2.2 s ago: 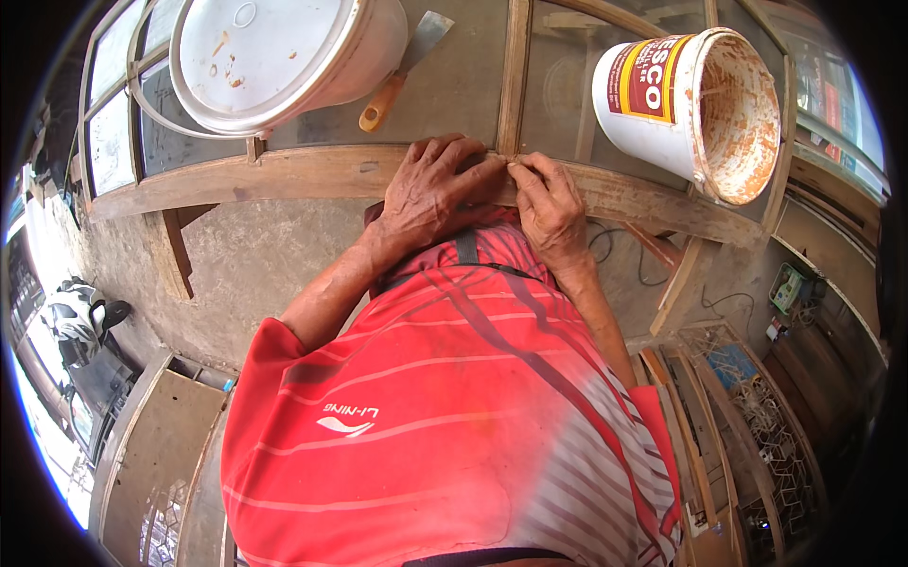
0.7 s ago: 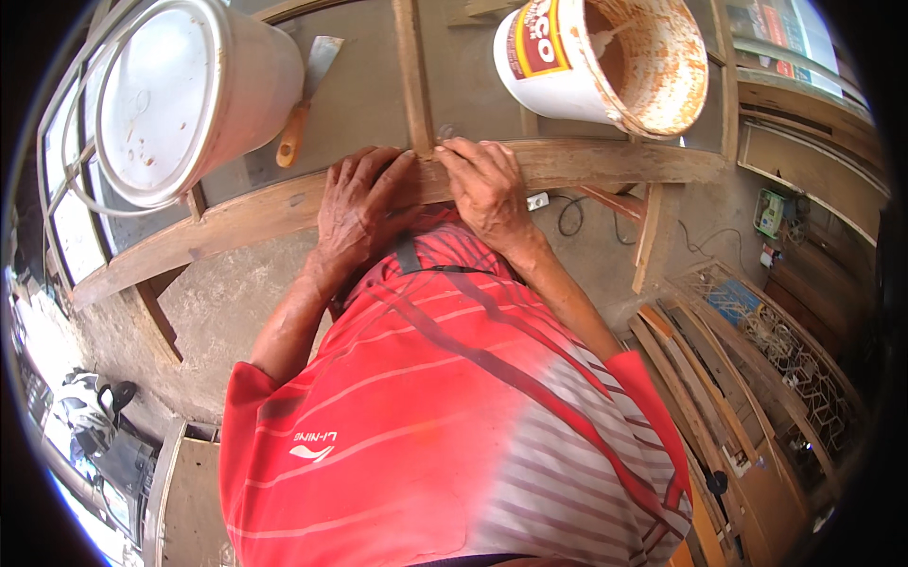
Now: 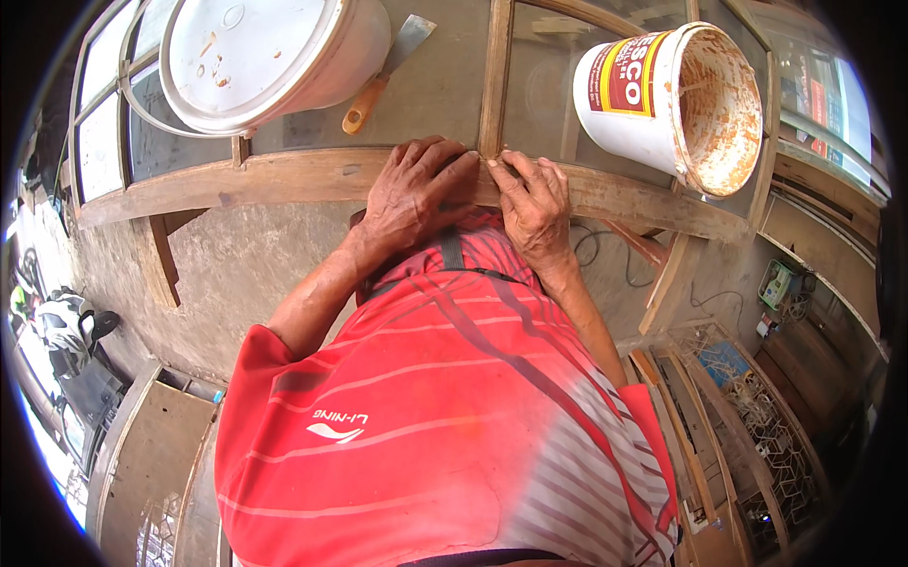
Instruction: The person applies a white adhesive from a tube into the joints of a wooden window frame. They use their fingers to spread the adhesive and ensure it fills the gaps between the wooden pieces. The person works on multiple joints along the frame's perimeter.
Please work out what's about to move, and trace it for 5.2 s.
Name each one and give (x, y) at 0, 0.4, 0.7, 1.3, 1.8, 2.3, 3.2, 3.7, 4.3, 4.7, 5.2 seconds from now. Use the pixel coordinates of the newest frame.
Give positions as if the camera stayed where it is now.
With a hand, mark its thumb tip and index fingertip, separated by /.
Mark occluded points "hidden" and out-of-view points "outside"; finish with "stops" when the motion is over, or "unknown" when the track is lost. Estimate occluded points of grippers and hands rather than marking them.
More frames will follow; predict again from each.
right hand: (506, 184)/(493, 162) (510, 181)/(503, 153) (508, 184)/(492, 155) (505, 191)/(488, 155) (503, 202)/(500, 164) (496, 205)/(493, 164) (504, 183)/(493, 149) (509, 183)/(505, 156) (498, 198)/(488, 164) (502, 192)/(503, 155) (503, 184)/(504, 148)

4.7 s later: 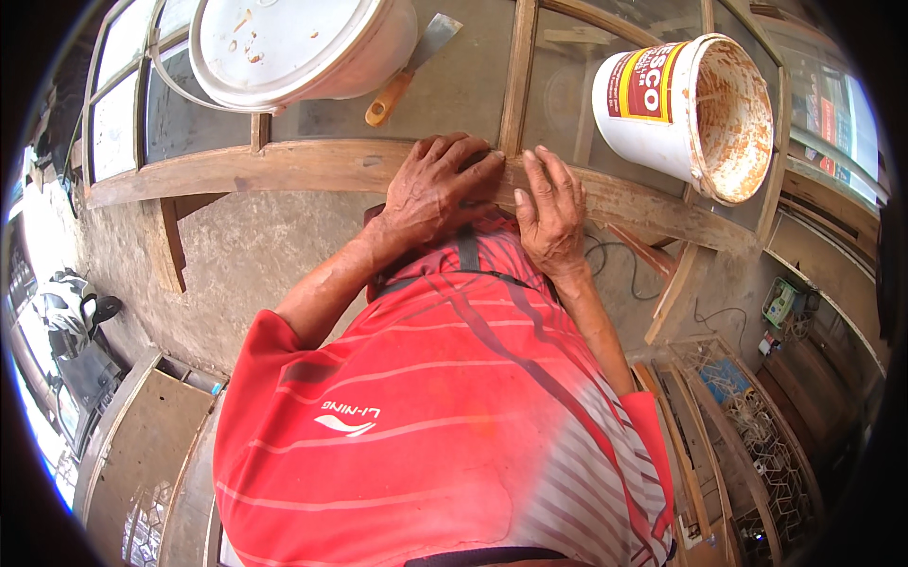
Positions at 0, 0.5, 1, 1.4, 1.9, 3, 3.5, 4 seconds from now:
right hand: (519, 194)/(523, 157) (521, 186)/(524, 150) (532, 176)/(528, 153) (533, 181)/(525, 160) (514, 202)/(511, 170) (528, 190)/(542, 153) (695, 126)/(693, 114) (698, 134)/(698, 118)

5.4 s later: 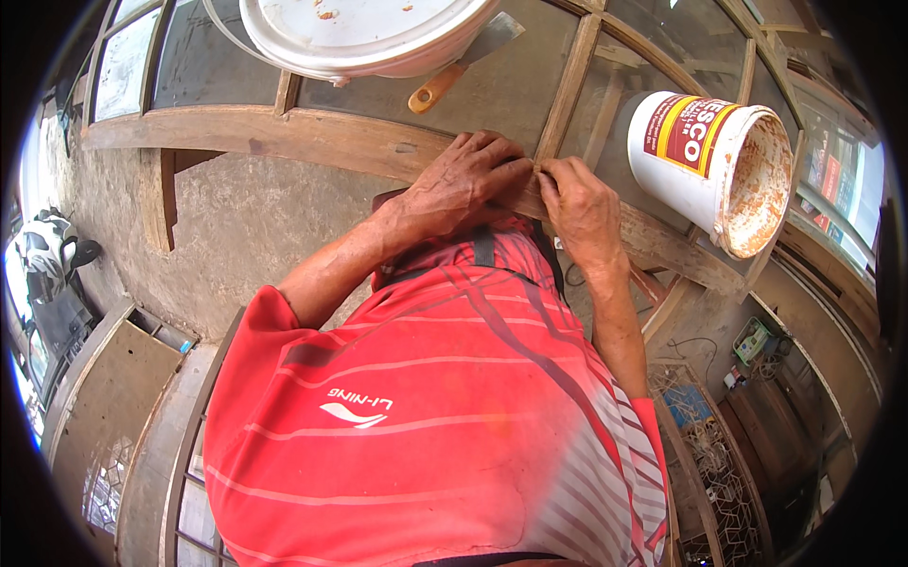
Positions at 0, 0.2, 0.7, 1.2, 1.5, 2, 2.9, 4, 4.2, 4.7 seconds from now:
left hand: (498, 209)/(531, 168) (513, 199)/(530, 170) (511, 189)/(530, 174) (514, 186)/(525, 165) (516, 189)/(529, 168) (515, 190)/(530, 169) (518, 196)/(533, 167) (510, 181)/(516, 160) (510, 176)/(519, 154) (513, 187)/(525, 157)
right hand: (544, 176)/(549, 172) (547, 176)/(551, 170) (547, 176)/(550, 166) (547, 188)/(538, 170) (556, 190)/(550, 165) (545, 202)/(538, 175) (565, 199)/(556, 157) (553, 189)/(541, 165) (555, 189)/(543, 164) (560, 217)/(557, 174)

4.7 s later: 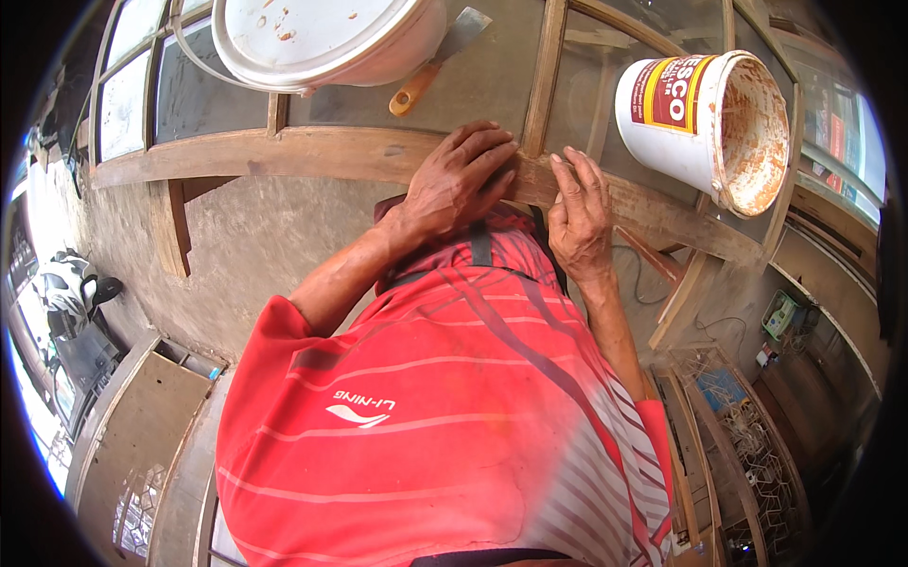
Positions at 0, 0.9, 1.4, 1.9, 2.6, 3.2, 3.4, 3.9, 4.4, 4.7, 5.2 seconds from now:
small white glue bottle with long nozzle: hidden hidden (720, 118) (729, 126) (740, 138) (642, 229) (593, 211) (594, 208) (600, 198) (594, 193) (591, 200)
left hand: (507, 177)/(514, 146) (506, 184)/(519, 152) (501, 176)/(515, 152) (499, 175)/(515, 151) (494, 173)/(506, 147) (495, 159)/(509, 133) stops
right hand: (560, 203)/(549, 159) (543, 206)/(541, 165) (518, 240)/(519, 210) (706, 123)/(703, 102) (751, 138)/(749, 117) (645, 246)/(670, 216) (593, 229)/(619, 197) (586, 210)/(593, 196) (605, 212)/(601, 184) (600, 204)/(597, 185) (595, 205)/(594, 193)

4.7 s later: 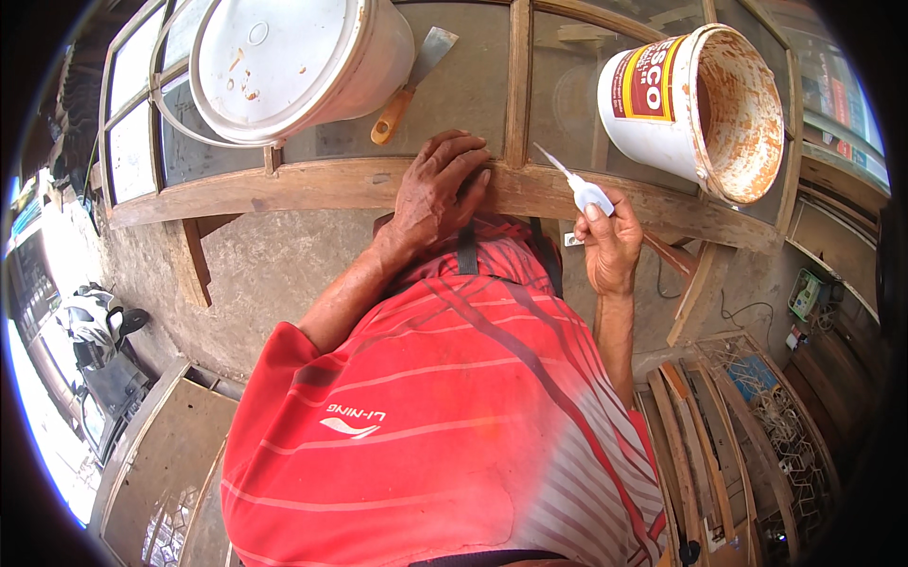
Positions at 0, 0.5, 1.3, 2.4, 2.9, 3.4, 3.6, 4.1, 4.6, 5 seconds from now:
right hand: (594, 207)/(589, 188) (588, 208)/(587, 196) (583, 206)/(583, 196) (587, 206)/(586, 196) (588, 205)/(586, 197) (590, 203)/(587, 194) (585, 205)/(583, 196) (576, 204)/(576, 195) (576, 204)/(576, 194) (587, 202)/(584, 193)

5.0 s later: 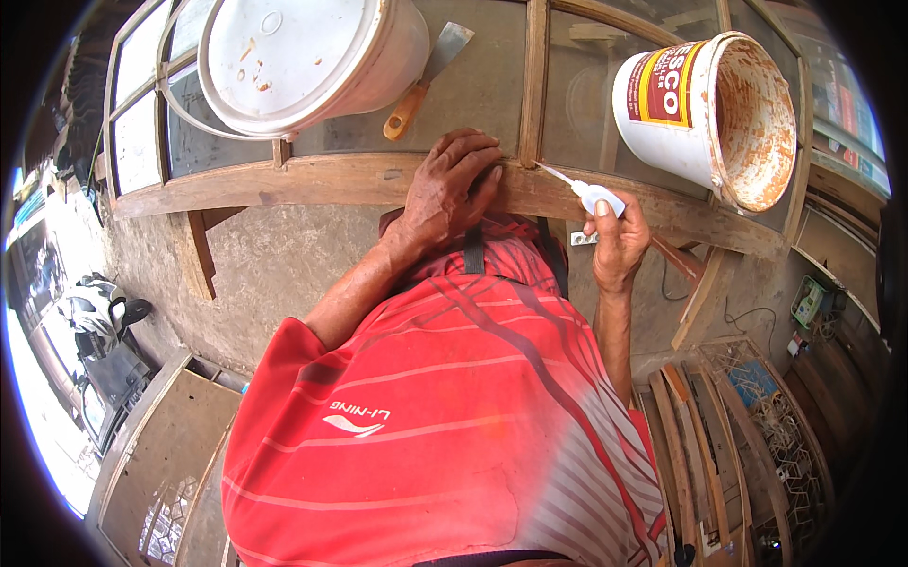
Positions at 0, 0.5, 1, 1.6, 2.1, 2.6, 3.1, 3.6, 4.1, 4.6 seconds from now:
small white glue bottle with long nozzle: (597, 198) (601, 198) (556, 193) (482, 186) (532, 97) (510, 105) hidden hidden hidden hidden
left hand: (493, 171)/(498, 152) (499, 178)/(503, 160) (462, 229)/(461, 219) (388, 132)/(300, 107) (427, 124)/(337, 72) (382, 160)/(365, 122) (355, 165)/(349, 144) (359, 153)/(351, 140) (363, 145)/(358, 135) (314, 190)/(279, 152)
right hand: (599, 203)/(596, 194) (607, 204)/(600, 192) (549, 213)/(548, 181) (478, 201)/(483, 183) (522, 106)/(538, 92) (496, 121)/(523, 104) (737, 124)/(742, 121) (719, 111)/(715, 99) (724, 90)/(722, 78) (787, 159)/(781, 150)

